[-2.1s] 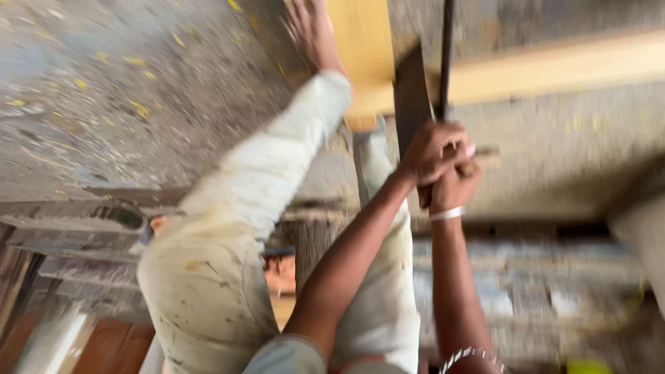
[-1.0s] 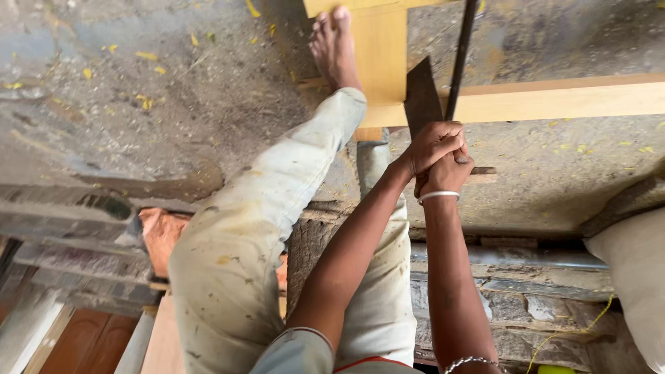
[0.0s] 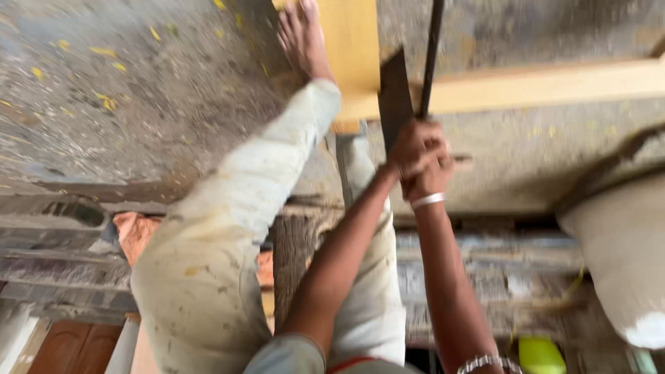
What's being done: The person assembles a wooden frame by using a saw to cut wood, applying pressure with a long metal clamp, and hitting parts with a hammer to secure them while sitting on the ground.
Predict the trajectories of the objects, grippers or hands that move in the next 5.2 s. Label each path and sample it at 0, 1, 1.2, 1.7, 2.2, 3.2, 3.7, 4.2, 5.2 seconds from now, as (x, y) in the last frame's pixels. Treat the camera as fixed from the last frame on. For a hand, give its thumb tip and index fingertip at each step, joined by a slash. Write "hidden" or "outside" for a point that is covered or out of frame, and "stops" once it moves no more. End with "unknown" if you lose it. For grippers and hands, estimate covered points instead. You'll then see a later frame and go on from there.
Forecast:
hand saw with wooden handle: (396, 107) (393, 130) (397, 133) (400, 130) (443, 186) (454, 225) (423, 204) (446, 218) (435, 173)
long metal bar clamp: (431, 62) (431, 62) (431, 62) (431, 62) (431, 62) (418, 118) (416, 120) (410, 111) (436, 71)
left hand: (449, 143)/(431, 145) (441, 160)/(430, 163) (436, 170)/(422, 167) (435, 174)/(417, 173) (474, 268)/(463, 249) (479, 282)/(419, 253) (413, 270)/(414, 252) (471, 279)/(406, 249) (488, 233)/(471, 222)
right hand: (426, 145)/(422, 144) (420, 151)/(413, 156) (417, 164)/(411, 166) (413, 165)/(403, 173) (447, 235)/(437, 237) (431, 130)/(429, 129) (439, 154)/(434, 142) (434, 141)/(430, 139) (446, 238)/(442, 242)

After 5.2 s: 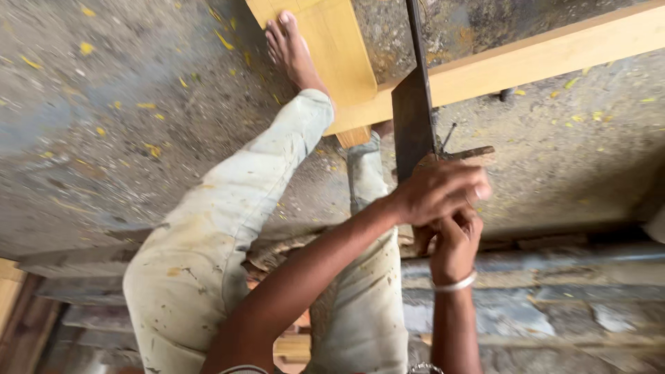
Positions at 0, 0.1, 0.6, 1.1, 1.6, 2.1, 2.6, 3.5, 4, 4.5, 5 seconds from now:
hand saw with wooden handle: (414, 140) (404, 137) (377, 98) (373, 91) (383, 99) (381, 93) (373, 68) (371, 99) (375, 106) (375, 111) (375, 112)
left hand: (478, 191)/(467, 191) (466, 177)/(460, 185) (429, 142)/(425, 146) (422, 112)/(418, 124) (429, 125)/(418, 138) (421, 126)/(412, 132) (409, 102)/(410, 116) (420, 127)/(410, 140) (423, 161)/(413, 162) (428, 141)/(417, 144) (427, 151)/(417, 154)
right hand: (442, 214)/(439, 219) (436, 196)/(433, 210) (408, 131)/(407, 135) (404, 123)/(404, 132) (405, 136)/(412, 137) (404, 130)/(403, 131) (397, 118)/(395, 121) (403, 139)/(401, 139) (405, 157)/(403, 159) (409, 144)/(409, 148) (411, 146)/(406, 154)

